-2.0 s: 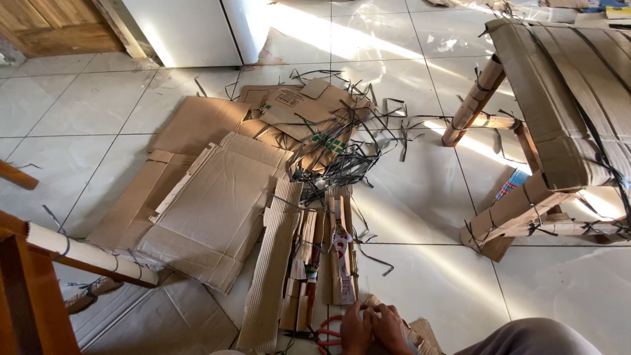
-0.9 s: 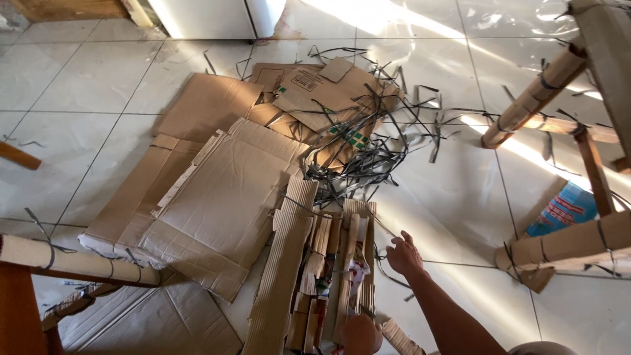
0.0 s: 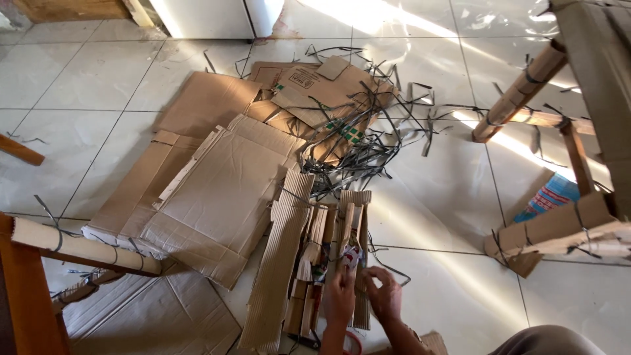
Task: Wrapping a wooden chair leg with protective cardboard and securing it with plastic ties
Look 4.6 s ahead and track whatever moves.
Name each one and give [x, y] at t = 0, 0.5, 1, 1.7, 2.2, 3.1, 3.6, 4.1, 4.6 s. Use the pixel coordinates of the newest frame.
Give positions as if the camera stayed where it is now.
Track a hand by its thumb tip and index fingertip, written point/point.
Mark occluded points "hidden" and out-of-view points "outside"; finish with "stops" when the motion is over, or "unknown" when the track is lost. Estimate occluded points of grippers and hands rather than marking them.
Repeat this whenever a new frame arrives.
long corrugated cardboard strip: [274, 276] [274, 276] [274, 276] [274, 276] [274, 276] [274, 276] [286, 279] [272, 309] [272, 309]
black plastic tie: [361, 273] [353, 290] [334, 282] [255, 339] outside [317, 332] [321, 331] [308, 322] [293, 326]
left hand: [352, 272]/[350, 286] [336, 276]/[339, 281] [297, 277]/[301, 270] [264, 343]/[269, 344] outside [277, 315]/[273, 310] [263, 329]/[262, 336] [308, 329]/[309, 319] [292, 326]/[294, 326]
right hand: [364, 275]/[364, 277] [362, 301]/[361, 296] [394, 301]/[386, 305] outside outside [323, 338]/[325, 340] [324, 326]/[324, 331] [310, 326]/[312, 329] [303, 342]/[302, 340]

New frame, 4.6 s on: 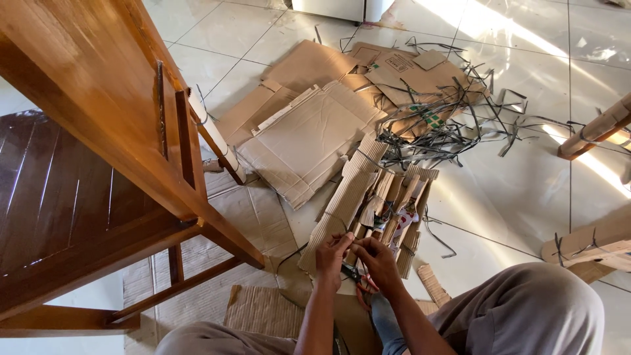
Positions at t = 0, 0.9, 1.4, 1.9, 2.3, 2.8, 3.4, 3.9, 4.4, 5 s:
long corrugated cardboard strip: [337, 219] [337, 219] [338, 222] [337, 225] [286, 251] [224, 273] [207, 247] [206, 253] [222, 245] [216, 246]
black plastic tie: [349, 237] [346, 252] [375, 257] [368, 225] [327, 207] [243, 228] [239, 220] [233, 226] hidden hidden
left hand: [349, 235]/[349, 238] [341, 238]/[339, 232] [318, 265]/[311, 261] [321, 257]/[323, 246] [275, 272]/[271, 261] [204, 275]/[199, 259] [217, 249]/[189, 246] [230, 237]/[198, 241] [258, 247]/[247, 233] [233, 245]/[212, 241]
right hand: [355, 248]/[353, 250] [353, 258]/[352, 268] [363, 269]/[363, 275] [356, 238]/[362, 231] [326, 234]/[314, 221] [250, 264]/[250, 239] [234, 235]/[238, 224] [222, 247]/[227, 217] [215, 255]/[225, 231] [209, 256]/[220, 220]

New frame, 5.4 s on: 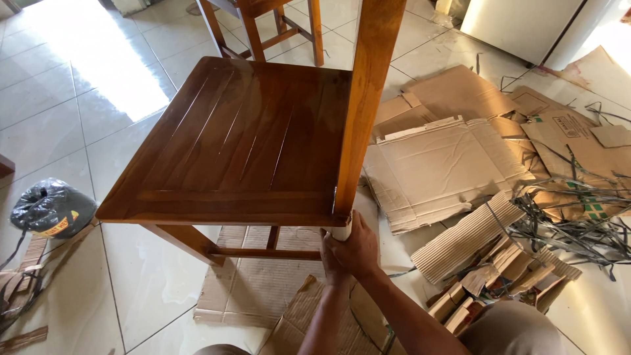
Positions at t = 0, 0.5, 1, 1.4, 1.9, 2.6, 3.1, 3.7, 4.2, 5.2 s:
black plastic tie: hidden hidden hidden hidden [320, 233] [344, 238] [340, 245] stops
left hand: [340, 238]/[328, 227] [350, 233]/[344, 224] [353, 249]/[338, 225] [324, 219]/[332, 222] [320, 242]/[318, 239] [336, 246]/[338, 242] [338, 252]/[342, 251] [339, 252]/[342, 252] [340, 248]/[344, 246] [336, 245]/[339, 244]
right hand: [329, 239]/[342, 222] [324, 240]/[353, 194] [330, 243]/[338, 224] [327, 246]/[337, 225] [331, 240]/[345, 212] [361, 243]/[357, 239] [354, 251]/[356, 255] [352, 251]/[351, 248] [349, 259]/[354, 257] [355, 258]/[350, 255]

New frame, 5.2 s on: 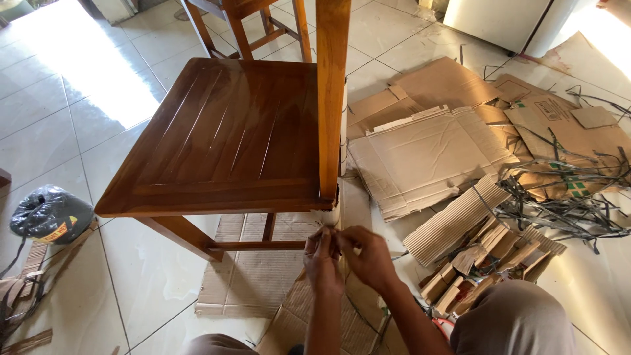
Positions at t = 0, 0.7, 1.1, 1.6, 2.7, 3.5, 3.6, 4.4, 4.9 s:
left hand: [325, 231]/[328, 230] [320, 239]/[321, 239] [309, 232]/[309, 232] [312, 239]/[312, 237] [340, 241]/[341, 238] [338, 241]/[338, 237] [338, 242]/[338, 238] stops
right hand: [342, 242]/[338, 240] [325, 226]/[342, 208] [318, 228]/[340, 210] [320, 221]/[340, 211] [349, 233]/[345, 228] [352, 236]/[352, 234] [343, 232]/[344, 228] [339, 235]/[341, 237] [346, 236]/[339, 229]

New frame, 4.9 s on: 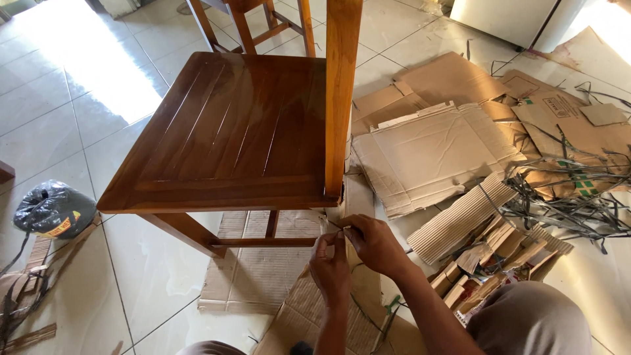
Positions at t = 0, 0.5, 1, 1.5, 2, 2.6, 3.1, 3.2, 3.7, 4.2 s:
left hand: [340, 236]/[341, 240] [335, 234]/[338, 230] [324, 235]/[327, 229] [331, 232]/[332, 227] [342, 237]/[347, 235] [328, 232]/[333, 236] [337, 234]/[340, 232] [333, 232]/[339, 229] [326, 233]/[333, 236] [322, 233]/[327, 235]
right hand: [349, 234]/[342, 227] [342, 235]/[341, 231] [346, 233]/[345, 227] [344, 229]/[343, 226] [347, 231]/[345, 230] [352, 217]/[357, 225] [353, 224]/[354, 225] [351, 231]/[350, 223] [346, 236]/[346, 239] [352, 223]/[349, 233]

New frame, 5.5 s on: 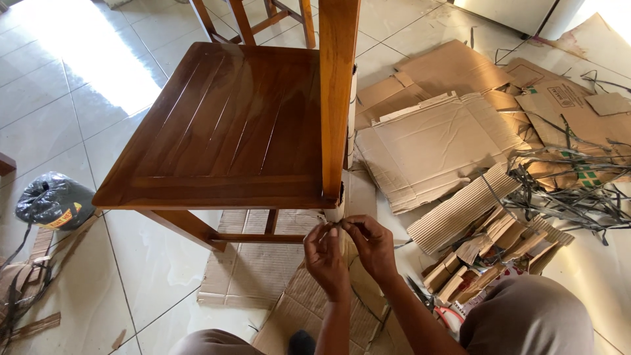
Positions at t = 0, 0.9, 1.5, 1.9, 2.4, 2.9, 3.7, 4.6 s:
left hand: [333, 233]/[323, 224] [342, 229]/[342, 218] [342, 229]/[339, 221] [340, 229]/[338, 223] [340, 228]/[336, 223] [341, 230]/[339, 223] [339, 231]/[336, 227] [336, 237]/[335, 229]
right hand: [346, 228]/[345, 223] [349, 234]/[349, 229] [350, 234]/[351, 228] [350, 233]/[358, 216] [347, 237]/[347, 229] [346, 234]/[343, 229] [346, 232]/[343, 223] [344, 234]/[340, 230]

